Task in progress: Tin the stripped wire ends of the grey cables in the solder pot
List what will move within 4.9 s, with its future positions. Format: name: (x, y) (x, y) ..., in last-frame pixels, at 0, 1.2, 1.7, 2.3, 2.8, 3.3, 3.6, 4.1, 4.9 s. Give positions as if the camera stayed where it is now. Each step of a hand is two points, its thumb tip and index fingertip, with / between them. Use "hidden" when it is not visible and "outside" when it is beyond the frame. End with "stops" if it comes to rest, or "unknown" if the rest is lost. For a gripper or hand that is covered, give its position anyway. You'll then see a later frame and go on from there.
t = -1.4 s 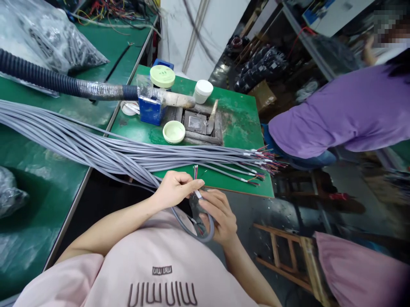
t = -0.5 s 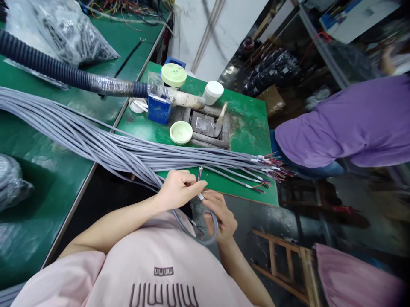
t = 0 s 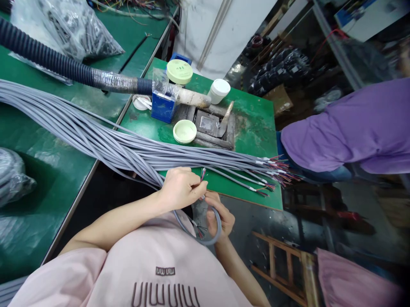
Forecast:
grey cable with stripped wire ends: (218, 229) (218, 217) (226, 218) (240, 222) (239, 229) (235, 227) (233, 225) (235, 222) (229, 202)
left hand: (205, 180)/(188, 194) (205, 170)/(198, 181) (216, 167)/(205, 177) (227, 173)/(202, 184) (227, 181)/(204, 186) (217, 167)/(207, 165) (220, 166)/(206, 165) (211, 166)/(201, 167) (196, 164)/(193, 165)
right hand: (207, 212)/(204, 199) (207, 185)/(199, 181) (214, 184)/(199, 181) (227, 186)/(217, 178) (218, 187)/(208, 200) (211, 184)/(203, 197) (208, 183)/(201, 196) (216, 179)/(206, 176) (200, 159)/(200, 163)

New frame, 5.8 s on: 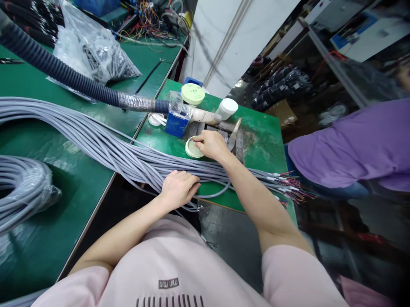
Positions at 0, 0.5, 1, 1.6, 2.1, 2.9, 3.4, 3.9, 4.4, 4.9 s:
grey cable with stripped wire ends: (227, 186) (238, 171) (237, 171) (264, 248) (261, 210) hidden hidden hidden hidden hidden
grey cable with stripped wire ends: hidden hidden hidden hidden hidden (244, 222) (251, 234) (247, 225) (242, 217) (236, 195)
left hand: (199, 184)/(197, 183) (200, 184)/(197, 183) (201, 184)/(197, 183) (200, 187)/(200, 183) (208, 194)/(208, 195) (234, 195)/(228, 188) (241, 192)/(231, 185) (234, 179)/(224, 182) (227, 180)/(220, 180) (211, 181)/(209, 180)
right hand: (197, 142)/(195, 143) (224, 135)/(224, 135) (224, 138)/(223, 139) (283, 216)/(279, 227) (220, 208)/(210, 195) (241, 217)/(224, 214) (240, 204)/(226, 206) (234, 203)/(224, 198) (228, 182)/(221, 177) (208, 148)/(207, 156)

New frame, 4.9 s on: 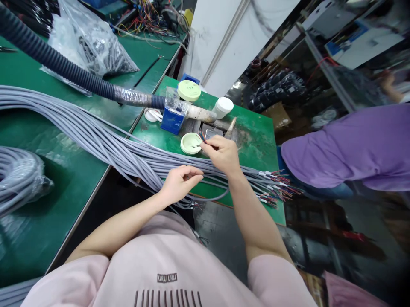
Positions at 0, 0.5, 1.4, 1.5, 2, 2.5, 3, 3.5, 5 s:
grey cable with stripped wire ends: (227, 189) (223, 184) (232, 177) (233, 177) (236, 170) (223, 182) (235, 169) (234, 175) hidden
left hand: (203, 175)/(202, 174) (193, 174)/(193, 175) (187, 170)/(187, 170) (187, 170)/(187, 170) (187, 170)/(187, 170) (187, 170)/(186, 170) (187, 170)/(187, 170) (187, 170)/(187, 170) (197, 166)/(205, 166)
right hand: (202, 144)/(201, 152) (192, 141)/(192, 144) (218, 135)/(217, 138) (218, 136)/(217, 138) (215, 132)/(216, 139) (192, 140)/(190, 142) (219, 133)/(218, 137) (218, 137)/(218, 139) (200, 172)/(200, 147)

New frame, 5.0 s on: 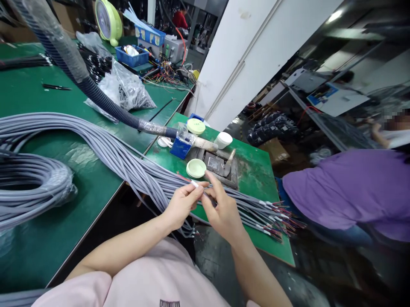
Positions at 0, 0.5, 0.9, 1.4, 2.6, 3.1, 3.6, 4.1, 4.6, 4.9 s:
grey cable with stripped wire ends: (210, 201) (225, 228) (218, 227) (223, 228) (223, 179) (235, 173) (231, 171) (230, 171) (249, 235) (242, 243)
left hand: (204, 187)/(210, 189) (216, 206)/(209, 215) (205, 200)/(206, 209) (202, 185)/(203, 196) (193, 192)/(194, 191) (192, 190)/(193, 191) (194, 190)/(194, 191) (195, 191)/(195, 191) (207, 189)/(208, 187) (210, 190)/(209, 199)
right hand: (205, 193)/(206, 171) (198, 189)/(197, 191) (201, 188)/(197, 190) (208, 206)/(199, 200) (201, 158)/(198, 160) (220, 153)/(218, 155) (228, 153)/(225, 155) (227, 154)/(225, 156) (231, 211)/(227, 205) (226, 218)/(222, 212)

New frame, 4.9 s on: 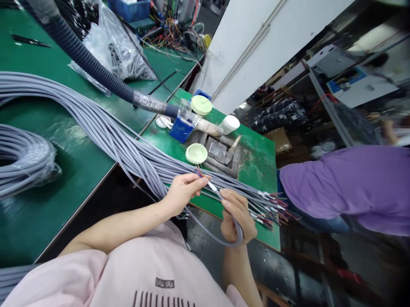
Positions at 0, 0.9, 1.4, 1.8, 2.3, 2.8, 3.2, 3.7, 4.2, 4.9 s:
grey cable with stripped wire ends: (239, 236) (234, 244) (231, 243) (233, 242) (233, 239) (230, 237) (228, 236) (228, 235) (228, 234) (233, 226)
left hand: (211, 178)/(207, 188) (218, 194)/(213, 200) (210, 185)/(203, 188) (210, 185)/(203, 187) (210, 183)/(204, 186) (207, 176)/(201, 180) (204, 177)/(200, 181) (201, 171)/(198, 178) (199, 172)/(196, 178) (207, 179)/(201, 184)
right hand: (224, 209)/(221, 203) (214, 200)/(212, 175) (209, 192)/(203, 176) (210, 188)/(207, 191) (211, 182)/(211, 189) (208, 182)/(208, 188) (208, 182)/(206, 188) (208, 182)/(207, 188) (206, 180)/(205, 186) (211, 176)/(213, 183)

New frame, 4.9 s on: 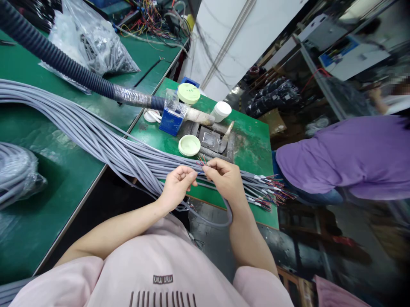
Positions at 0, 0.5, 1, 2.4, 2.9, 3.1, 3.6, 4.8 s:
grey cable with stripped wire ends: (229, 215) (240, 176) (237, 168) (238, 203) hidden hidden hidden hidden
grey cable with stripped wire ends: hidden hidden hidden hidden (231, 206) (206, 211) (207, 209) (205, 212)
left hand: (199, 171)/(195, 176) (190, 169)/(191, 162) (191, 168)/(190, 162) (210, 194)/(205, 193) (212, 208)/(213, 198) (208, 195)/(207, 195) (199, 181)/(192, 182) (194, 178)/(188, 180)
right hand: (204, 167)/(206, 174) (222, 144)/(224, 148) (217, 142)/(220, 144) (214, 213)/(207, 204) (230, 205)/(219, 198) (205, 211)/(194, 206) (205, 207)/(196, 206) (201, 210)/(190, 207)

